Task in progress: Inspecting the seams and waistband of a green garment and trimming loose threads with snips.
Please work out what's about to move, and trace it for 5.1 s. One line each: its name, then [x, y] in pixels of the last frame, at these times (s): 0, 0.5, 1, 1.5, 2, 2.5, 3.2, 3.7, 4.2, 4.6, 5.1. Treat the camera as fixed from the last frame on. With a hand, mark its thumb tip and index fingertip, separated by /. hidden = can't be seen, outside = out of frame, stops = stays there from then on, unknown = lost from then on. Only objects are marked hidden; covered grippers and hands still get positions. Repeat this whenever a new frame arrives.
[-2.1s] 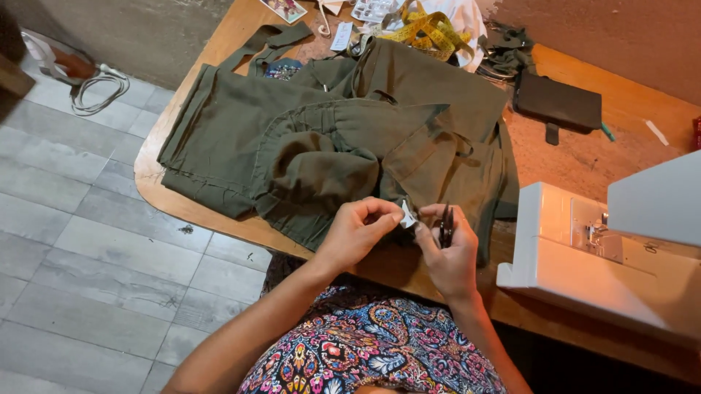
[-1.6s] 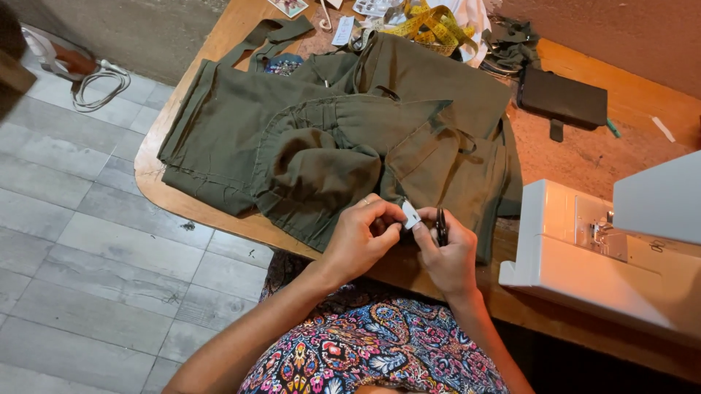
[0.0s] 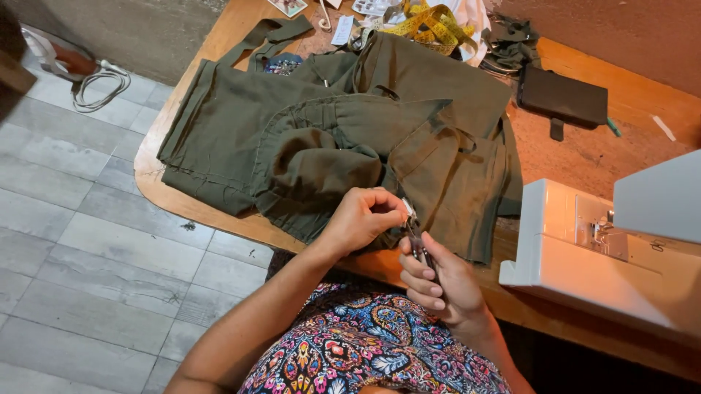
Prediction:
black thread snips: [418, 243] [418, 238] [419, 238] [419, 248] [431, 227] [423, 232] [416, 250] [415, 244] [411, 236] [409, 234] [434, 235]
left hand: [402, 216]/[405, 217] [400, 217]/[404, 218] [402, 217]/[404, 219] [404, 218]/[403, 219] [406, 224]/[402, 223] [403, 225]/[400, 225] [396, 222]/[397, 225] [397, 221]/[398, 226] [397, 225]/[396, 229] stops
right hand: [426, 234]/[406, 247] [422, 227]/[408, 241] [421, 226]/[408, 241] [419, 230]/[406, 245] [411, 227]/[411, 223] [411, 231]/[413, 228] [418, 240]/[400, 257] [419, 231]/[397, 247] [414, 234]/[401, 250] [412, 236]/[404, 253] [409, 236]/[413, 223]

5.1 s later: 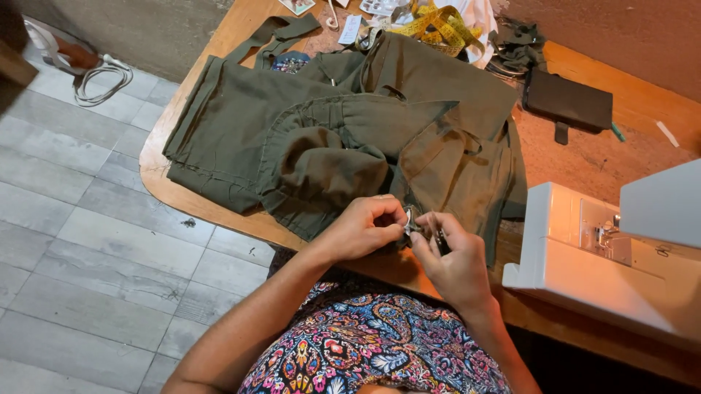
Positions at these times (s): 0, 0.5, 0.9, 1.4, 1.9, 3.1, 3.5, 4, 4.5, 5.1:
black thread snips: [439, 238] [424, 229] [438, 228] [443, 232] [427, 249] [417, 231] [418, 236] [439, 224] [463, 217] [450, 229]
right hand: [415, 239]/[418, 225] [418, 230]/[423, 227] [422, 230]/[422, 227] [427, 228]/[427, 225] [432, 235]/[410, 250] [424, 235]/[413, 255] [426, 241]/[416, 256] [427, 227]/[432, 226] [450, 221]/[440, 222] [431, 228]/[428, 228]

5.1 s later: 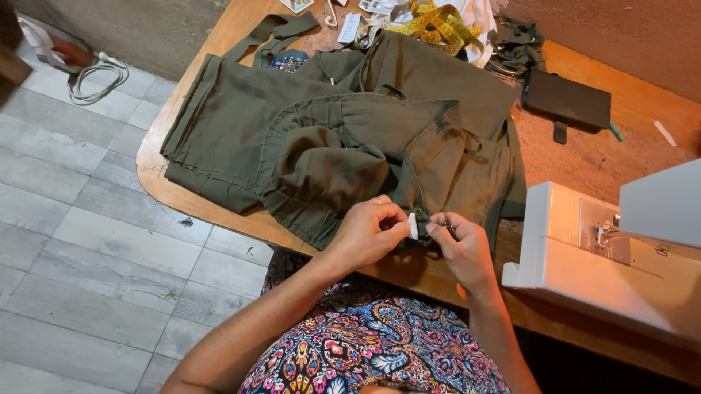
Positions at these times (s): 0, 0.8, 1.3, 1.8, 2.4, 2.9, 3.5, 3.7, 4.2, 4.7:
left hand: [405, 224]/[404, 232] [404, 223]/[405, 229] [405, 223]/[404, 231] [402, 220]/[405, 223] [405, 254]/[405, 225] [400, 248]/[402, 227] stops

